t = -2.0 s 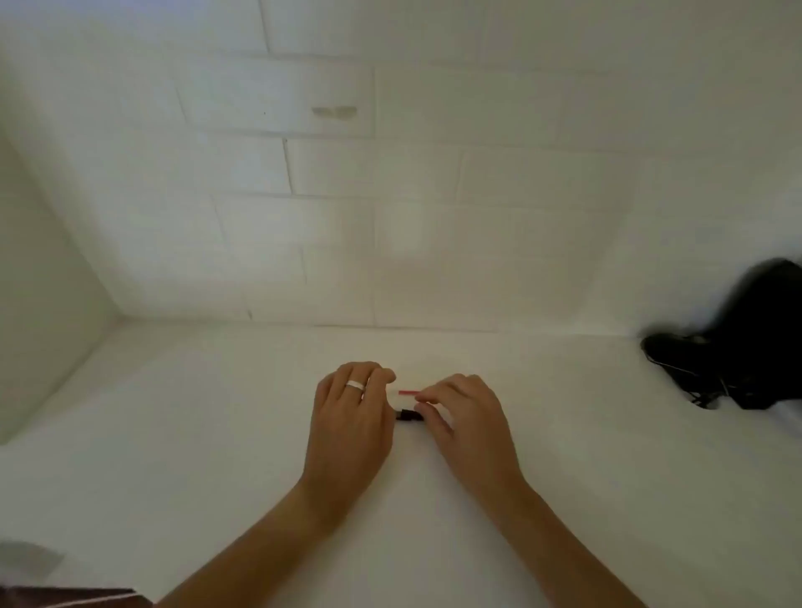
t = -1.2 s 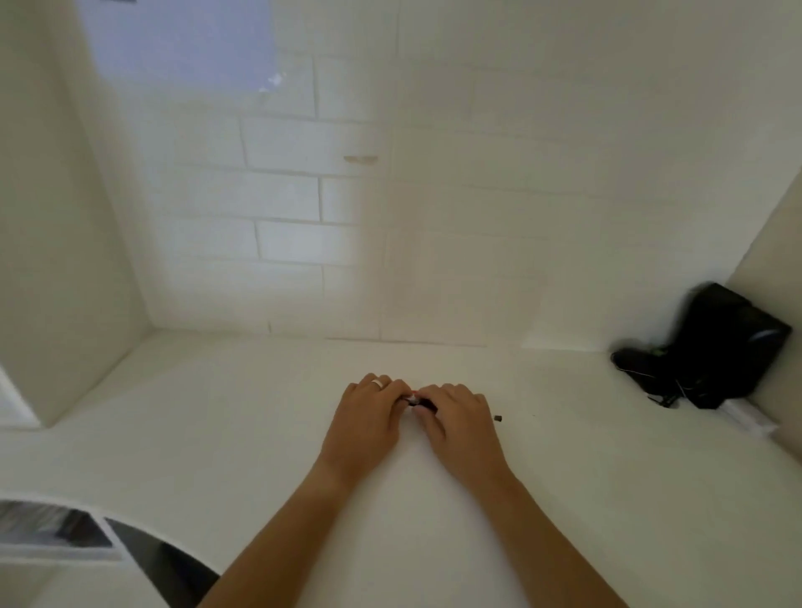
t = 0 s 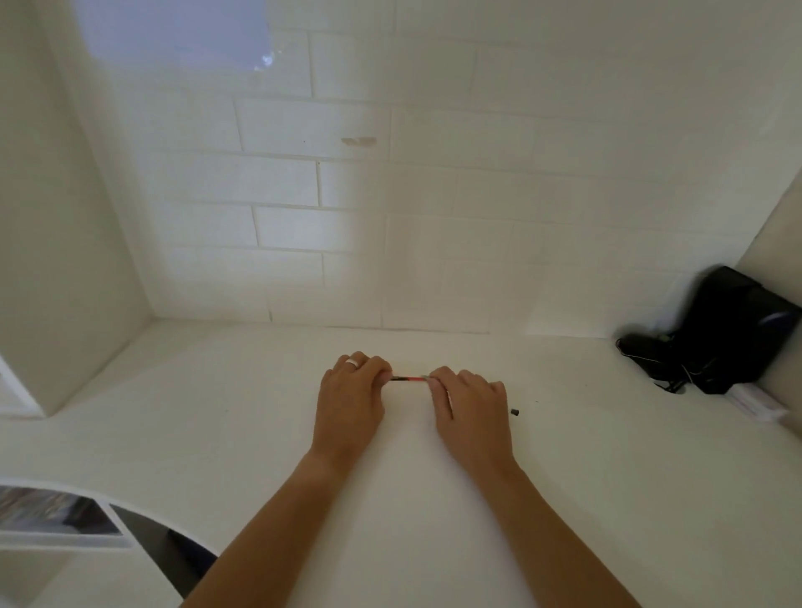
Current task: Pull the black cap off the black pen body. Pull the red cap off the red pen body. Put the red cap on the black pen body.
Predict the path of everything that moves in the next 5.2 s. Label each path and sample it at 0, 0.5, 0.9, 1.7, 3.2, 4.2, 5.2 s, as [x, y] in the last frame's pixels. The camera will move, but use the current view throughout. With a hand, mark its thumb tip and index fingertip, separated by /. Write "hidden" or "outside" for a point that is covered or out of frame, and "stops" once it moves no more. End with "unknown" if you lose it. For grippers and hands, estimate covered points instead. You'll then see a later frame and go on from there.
clear pen body with black grip: [466, 394] [448, 389] [443, 392] [440, 394] [447, 398] [452, 389] [446, 393]
black pen cap: [392, 377] [354, 372] stops
silver pen tip cone: hidden [423, 379] [416, 386] [414, 392] [399, 374] [385, 359] [378, 363]
left hand: [378, 373]/[385, 380] [351, 375]/[345, 377] [366, 377]/[357, 360] [401, 388]/[406, 399] [391, 375]/[400, 371] [383, 362]/[384, 360] [377, 361]/[367, 340]
right hand: [440, 376]/[436, 385] [441, 386]/[439, 390] [433, 392]/[431, 392] [429, 390]/[421, 396] [436, 391]/[435, 395] [440, 382]/[437, 382] [436, 386]/[436, 391]

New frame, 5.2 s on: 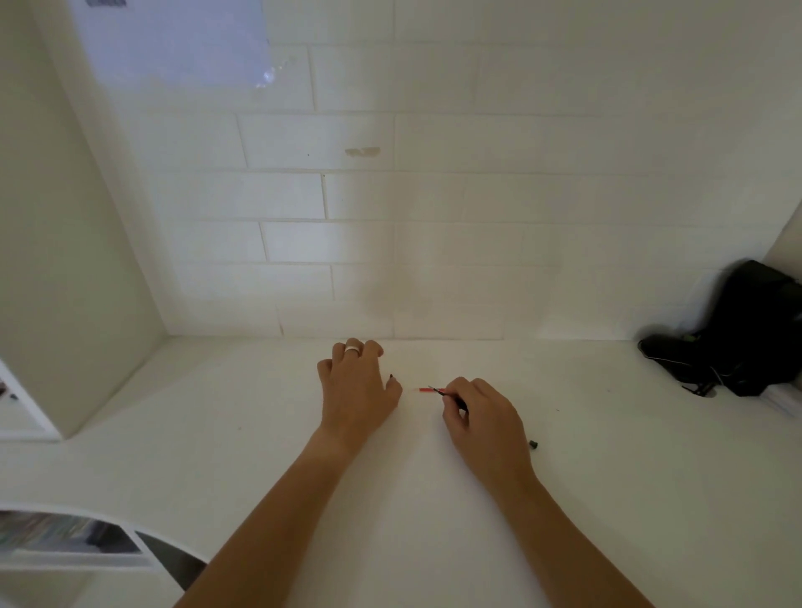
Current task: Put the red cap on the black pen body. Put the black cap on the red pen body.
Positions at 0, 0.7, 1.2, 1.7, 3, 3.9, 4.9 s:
clear pen body with black grip: [462, 405] [462, 407] [465, 404] [462, 404] [467, 408] [482, 390] [470, 401]
red ink refill: [429, 390] [429, 390] [429, 390] hidden [440, 411] [413, 394] [381, 368]
black ink refill: [441, 392] [442, 396] [442, 394] [419, 405] [431, 382] stops
left hand: [390, 373]/[379, 352] [389, 373]/[388, 369] [412, 382]/[411, 352] [388, 409]/[408, 402] [428, 398]/[435, 397] [358, 423]/[388, 400] [413, 380]/[404, 377]
right hand: [451, 398]/[451, 403] [452, 400]/[452, 406] [452, 398]/[449, 401] [452, 402]/[444, 405] [449, 409]/[447, 409] [485, 394]/[478, 391] [457, 396]/[454, 394]

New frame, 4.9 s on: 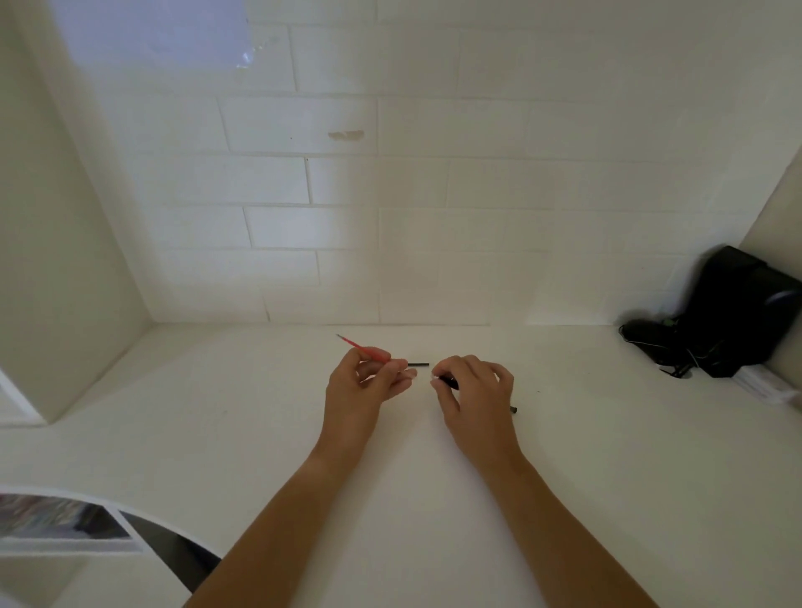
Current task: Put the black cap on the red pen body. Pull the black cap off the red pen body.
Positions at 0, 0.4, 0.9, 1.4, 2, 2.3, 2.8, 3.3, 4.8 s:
clear pen body with black grip: [452, 384] [447, 387] [448, 386] [442, 389] [440, 391] [442, 390] [444, 391] [445, 389] [437, 388]
red ink refill: [363, 350] [363, 358] [414, 376] [420, 383] [420, 385] [419, 385] [422, 386] [424, 384] hidden
silver pen tip cone: [374, 358] [374, 358] [374, 358] [374, 358] [374, 358] [382, 361] [396, 365] [410, 370] [415, 383]
left hand: [396, 362]/[388, 360] [394, 365]/[391, 362] [407, 370]/[399, 362] [405, 385]/[410, 378] [408, 386]/[414, 389] [397, 372]/[402, 373] [373, 353]/[381, 344] [404, 369]/[412, 373] [407, 384]/[413, 381]
right hand: [440, 378]/[437, 377] [429, 380]/[428, 382] [434, 383]/[430, 384] [425, 387]/[425, 383] [419, 388]/[421, 384] [425, 387]/[425, 389] [426, 388]/[428, 392] [429, 388]/[432, 391] [425, 387]/[425, 375]

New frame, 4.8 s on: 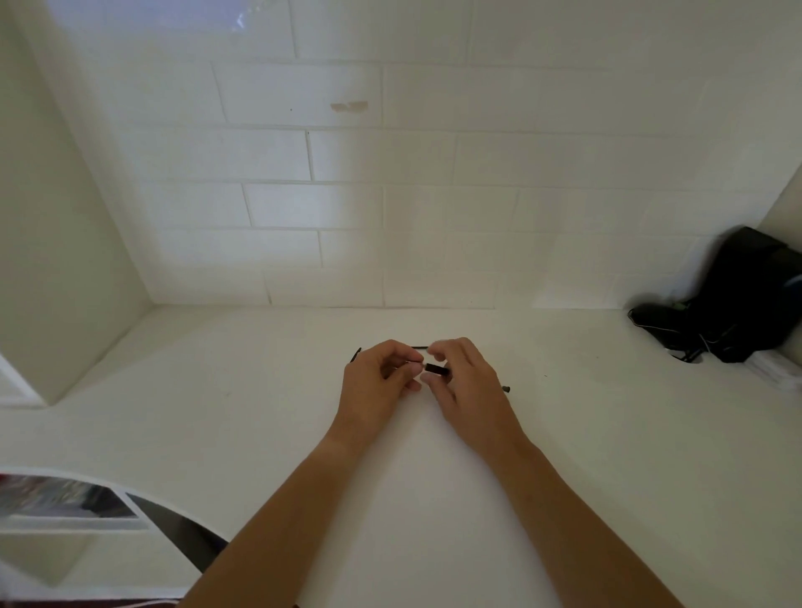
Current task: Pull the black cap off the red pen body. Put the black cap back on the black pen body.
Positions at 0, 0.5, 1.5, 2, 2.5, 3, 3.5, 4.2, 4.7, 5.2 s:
black pen cap: [356, 355] [356, 355] [356, 355] [356, 355] [356, 355] [360, 354] [364, 353] [397, 362] [398, 367] [398, 370]
left hand: [412, 368]/[418, 365] [414, 368]/[418, 365] [410, 366]/[414, 361] [409, 370]/[414, 366] [404, 372]/[410, 370] [391, 357]/[396, 332] [363, 356]/[374, 348] [394, 367]/[408, 364] [400, 372]/[413, 368] [400, 373]/[416, 369]
right hand: [431, 370]/[430, 358] [437, 374]/[438, 364] [434, 365]/[430, 358] [433, 374]/[438, 368] [437, 363]/[432, 372] [441, 360]/[437, 369] [439, 368]/[438, 370] [437, 373]/[436, 368] [436, 376]/[436, 373] [436, 377]/[433, 378]

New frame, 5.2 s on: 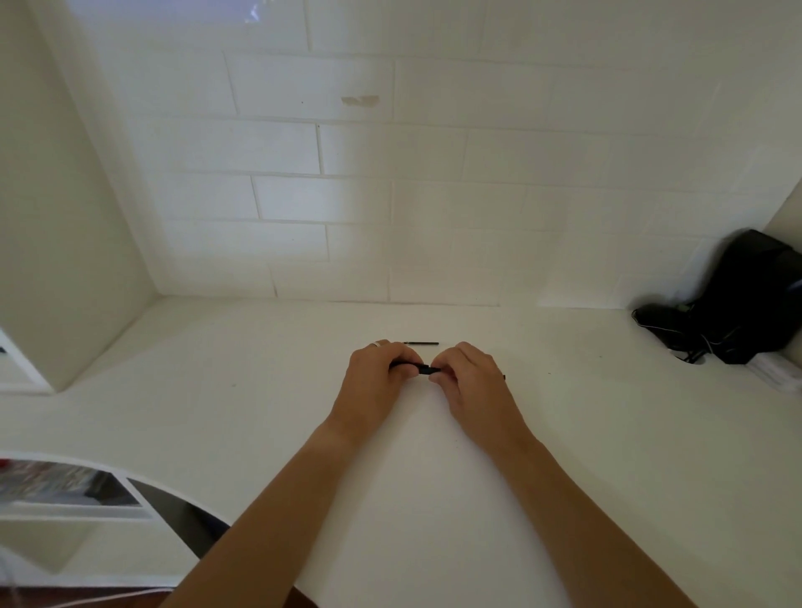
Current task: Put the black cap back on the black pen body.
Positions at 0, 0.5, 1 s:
clear pen body with black grip: [441, 371] [451, 369] [466, 364]
black pen cap: [405, 364] [391, 362] [388, 360]
left hand: [405, 367]/[422, 364] [386, 365]/[399, 361] [382, 359]/[394, 354]
right hand: [441, 372]/[438, 373] [441, 371]/[440, 366] [466, 365]/[461, 363]

